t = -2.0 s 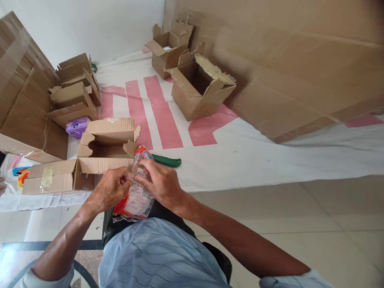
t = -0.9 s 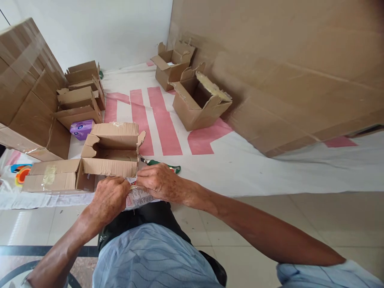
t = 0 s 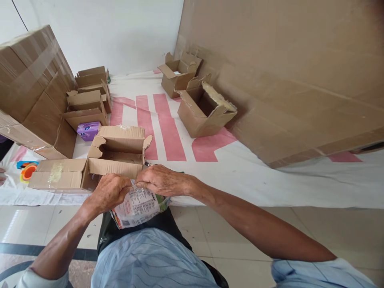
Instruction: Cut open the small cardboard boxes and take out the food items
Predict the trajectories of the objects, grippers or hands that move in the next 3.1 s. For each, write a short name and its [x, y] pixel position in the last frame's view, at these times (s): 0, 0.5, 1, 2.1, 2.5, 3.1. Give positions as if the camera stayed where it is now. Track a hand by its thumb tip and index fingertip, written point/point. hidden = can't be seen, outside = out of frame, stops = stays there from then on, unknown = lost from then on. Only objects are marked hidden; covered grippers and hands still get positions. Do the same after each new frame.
left hand: [129, 187]/[127, 193] [134, 184]/[128, 193] [131, 190]/[128, 198] [132, 196]/[125, 204] [133, 194]/[130, 199] [131, 201]/[124, 205]
right hand: [138, 184]/[142, 190] [144, 185]/[142, 188] [138, 192]/[138, 191] [140, 196]/[147, 203] [146, 189]/[149, 197] [137, 195]/[143, 202]

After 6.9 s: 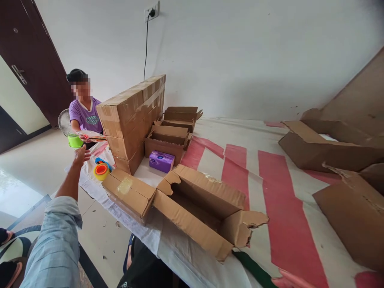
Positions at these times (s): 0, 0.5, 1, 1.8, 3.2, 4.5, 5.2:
empty open small cardboard box: [201, 210] [201, 210] [201, 210] [211, 204] [212, 207] [171, 158] [160, 157]
left hand: [89, 146]/[88, 149] [108, 167]/[98, 160] unknown

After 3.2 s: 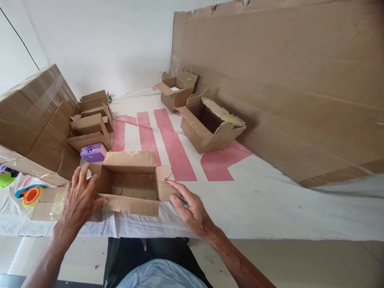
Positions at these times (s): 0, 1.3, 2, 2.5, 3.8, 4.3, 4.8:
empty open small cardboard box: [130, 184] [93, 159] [89, 161] [88, 159] [91, 140] [92, 137] [91, 142]
green utility knife: [184, 201] [184, 201] [184, 201] [184, 201] [184, 201] [184, 201] [173, 194]
left hand: [101, 196]/[101, 179] [81, 176]/[85, 177] [83, 178]/[84, 173] [84, 174]/[83, 172] [90, 147]/[87, 144] [87, 154]/[86, 139] [76, 202]/[76, 175]
right hand: [171, 195]/[164, 182] [163, 191]/[160, 183] [138, 192]/[134, 185] [107, 176]/[107, 169] [106, 149]/[108, 147] [165, 184]/[165, 181] [177, 198]/[177, 193]

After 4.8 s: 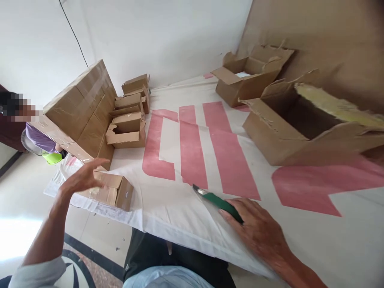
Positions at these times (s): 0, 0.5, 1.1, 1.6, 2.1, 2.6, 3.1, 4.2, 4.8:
small taped cardboard box with yellow snack pack: [108, 190] [121, 190] [151, 192] [148, 196] [150, 198] [151, 200] [151, 201] [153, 200] [150, 198]
green utility knife: [218, 203] [229, 192] [229, 191] [234, 201] [234, 201] [234, 201] [234, 201] [234, 201] [225, 193]
left hand: [111, 184]/[112, 161] [126, 203]/[130, 172] [119, 187]/[120, 180] [118, 196]/[121, 191] [119, 201]/[122, 197] [119, 202]/[123, 202] [119, 206]/[124, 208] [122, 202]/[132, 199] [120, 195]/[129, 193]
right hand: [224, 209]/[225, 203] [232, 198]/[234, 193] [233, 196]/[235, 190] [180, 197]/[178, 181] [182, 202]/[179, 186] [183, 206]/[182, 193] [184, 205]/[184, 197] [184, 203]/[187, 195] [225, 197]/[230, 193]

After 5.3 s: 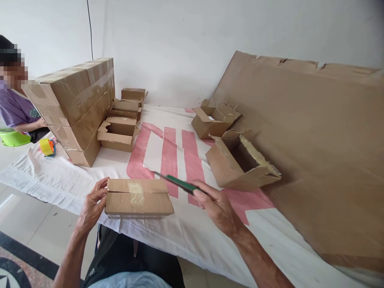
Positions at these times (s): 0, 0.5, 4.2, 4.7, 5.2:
green utility knife: [181, 184] [148, 186] hidden [153, 183] [142, 184]
right hand: [191, 189]/[183, 189] [153, 183]/[155, 191] unknown

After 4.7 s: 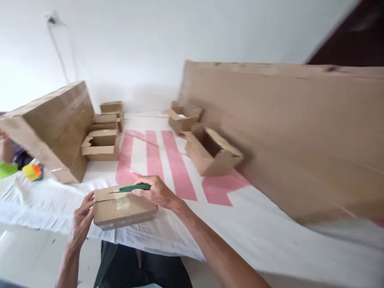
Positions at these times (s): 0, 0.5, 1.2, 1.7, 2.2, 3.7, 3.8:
green utility knife: [132, 188] [125, 192] [122, 192] [128, 191] hidden hidden hidden
left hand: [99, 203]/[102, 200] [96, 208]/[104, 205] [98, 208]/[104, 206] [98, 209]/[104, 206] [99, 208]/[104, 205] [110, 239]/[99, 188] [109, 239]/[100, 189]
right hand: [131, 191]/[132, 191] [126, 194]/[128, 196] [124, 191]/[135, 193] [128, 189]/[143, 189] unknown

